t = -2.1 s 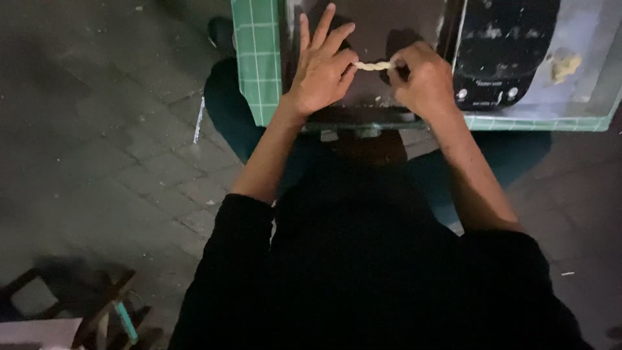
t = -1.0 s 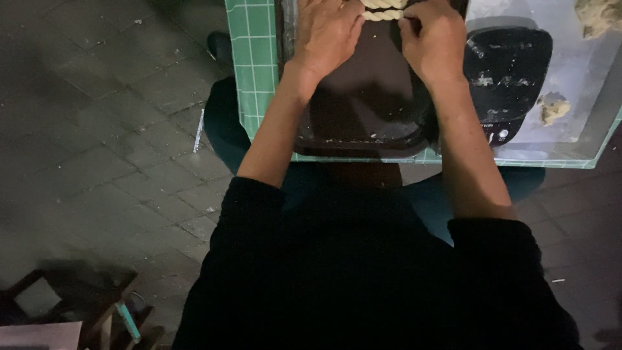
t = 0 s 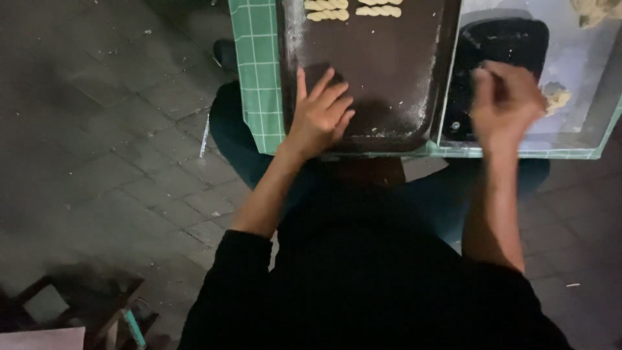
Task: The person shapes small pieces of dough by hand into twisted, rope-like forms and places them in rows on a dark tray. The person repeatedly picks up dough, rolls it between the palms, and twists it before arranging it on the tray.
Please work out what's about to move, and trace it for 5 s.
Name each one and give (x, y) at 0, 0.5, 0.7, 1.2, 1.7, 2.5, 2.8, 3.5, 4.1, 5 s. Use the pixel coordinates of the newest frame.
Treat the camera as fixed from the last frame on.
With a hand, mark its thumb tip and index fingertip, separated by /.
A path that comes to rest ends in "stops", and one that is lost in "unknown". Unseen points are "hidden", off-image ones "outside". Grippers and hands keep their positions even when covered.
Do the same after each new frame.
small dough piece: hidden hidden hidden hidden hidden (490, 88) (483, 93) (424, 117) (395, 137) (416, 125)
left hand: (352, 109)/(348, 102) (346, 127)/(345, 117) (346, 130)/(345, 117) (345, 131)/(345, 117) (344, 130)/(345, 117) (346, 129)/(348, 116) (346, 129)/(348, 115) (376, 137)/(381, 116) (390, 139)/(399, 125) (409, 126)/(416, 105)
right hand: (484, 69)/(485, 66) (551, 102)/(554, 112) (546, 107)/(565, 104) (553, 101)/(554, 110) (540, 97)/(551, 102) (489, 87)/(499, 87) (510, 105)/(522, 82) (427, 119)/(423, 111) (406, 141)/(410, 136) (421, 132)/(424, 116)

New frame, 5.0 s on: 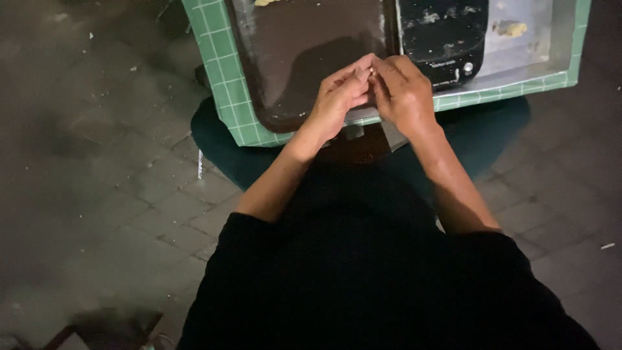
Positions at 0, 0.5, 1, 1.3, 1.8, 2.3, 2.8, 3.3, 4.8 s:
small dough piece: (371, 71) (360, 75) (350, 78) (332, 81) (348, 100) (340, 80) (347, 92) (340, 76) (449, 35)
left hand: (364, 73)/(371, 56) (362, 84)/(362, 45) (347, 89)/(349, 62) (330, 83)/(333, 77) (335, 98)/(333, 107) (332, 90)/(334, 93) (339, 84)/(346, 83) (336, 80)/(339, 69) (323, 87)/(326, 68)
right hand: (377, 76)/(375, 58) (356, 79)/(358, 86) (354, 88)/(345, 67) (365, 98)/(350, 62) (378, 71)/(370, 53) (383, 71)/(377, 58) (344, 93)/(345, 84) (349, 83)/(337, 75) (541, 55)/(541, 66)

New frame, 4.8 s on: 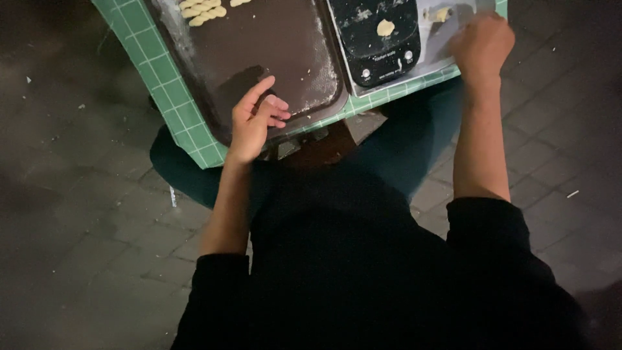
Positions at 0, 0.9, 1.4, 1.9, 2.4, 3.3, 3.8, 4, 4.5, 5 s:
small dough piece: (385, 28) (385, 28) (385, 25) (316, 77) (295, 100) (299, 102) (290, 103) (292, 100) (296, 105) (295, 99)
left hand: (272, 99)/(272, 78) (275, 102)/(276, 83) (272, 104)/(273, 85) (318, 104)/(303, 76) (291, 105)/(296, 95) (286, 118)/(291, 86) (292, 109)/(290, 93) (289, 106)/(291, 88) (292, 109)/(291, 94) (278, 103)/(289, 89)
right hand: (472, 34)/(474, 44) (427, 5)/(431, 20) (381, 24)/(385, 23) (310, 80)/(311, 76) (302, 102)/(295, 96) (303, 96)/(299, 90) (296, 110)/(288, 104) (295, 108)/(287, 98) (293, 116)/(287, 105) (287, 109)/(289, 96)

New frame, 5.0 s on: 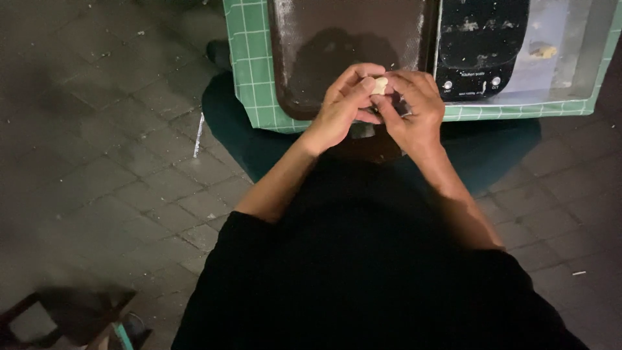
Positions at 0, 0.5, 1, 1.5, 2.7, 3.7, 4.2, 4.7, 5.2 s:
small dough piece: (379, 86) (376, 90) (372, 97) (373, 106) (383, 86) (377, 91) (381, 91) (384, 92) (380, 95)
left hand: (371, 82)/(383, 73) (373, 87)/(380, 71) (369, 96)/(379, 60) (370, 111)/(387, 61) (374, 91)/(381, 76) (369, 92)/(373, 85) (372, 96)/(376, 79) (376, 97)/(379, 88) (373, 92)/(382, 86)
right hand: (376, 91)/(384, 79) (376, 95)/(381, 82) (370, 104)/(377, 82) (363, 113)/(367, 94) (391, 85)/(383, 76) (379, 99)/(369, 85) (380, 92)/(373, 82) (391, 89)/(373, 91) (394, 81)/(370, 99)

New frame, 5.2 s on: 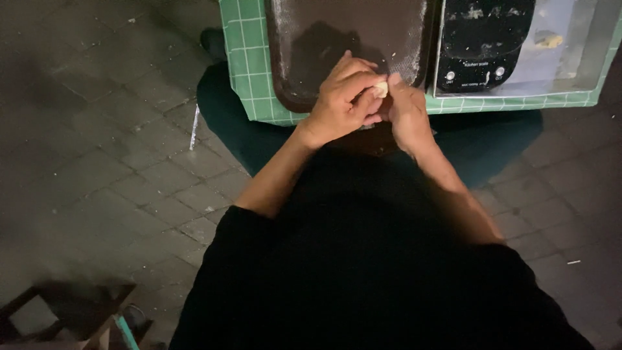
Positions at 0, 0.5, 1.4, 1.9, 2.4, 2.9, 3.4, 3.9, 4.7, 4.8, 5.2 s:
left hand: (373, 86)/(382, 80) (371, 85)/(378, 68) (377, 94)/(377, 74) (367, 87)/(379, 76) (379, 94)/(384, 79) (372, 91)/(383, 77) (369, 98)/(378, 75) (367, 93)/(369, 93) (377, 100)/(379, 74) (380, 99)/(379, 81) (372, 98)/(376, 90)
right hand: (394, 75)/(370, 93) (385, 82)/(371, 73) (370, 93)/(377, 81) (381, 88)/(384, 71) (377, 94)/(379, 79) (386, 82)/(382, 69) (382, 87)/(370, 85) (370, 100)/(366, 80) (382, 94)/(380, 87) (380, 94)/(382, 89) (368, 99)/(379, 80)

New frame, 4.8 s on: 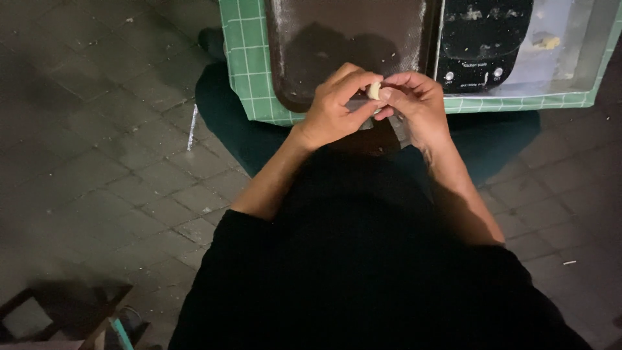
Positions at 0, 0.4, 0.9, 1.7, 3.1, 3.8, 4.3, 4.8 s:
small dough piece: (374, 90) (373, 91) (380, 83) (376, 76) (392, 77) (397, 60) (386, 58) outside
left hand: (380, 97)/(380, 78) (373, 95)/(376, 87) (379, 93)/(379, 85) (367, 76)/(373, 70) (390, 86)/(401, 56) (390, 70)/(393, 62) (381, 69)/(385, 51) outside
right hand: (380, 91)/(382, 86) (369, 97)/(379, 77) (388, 82)/(392, 75) (383, 79)/(366, 83) (401, 62)/(381, 79) (395, 56)/(389, 37) (394, 62)/(385, 47) outside

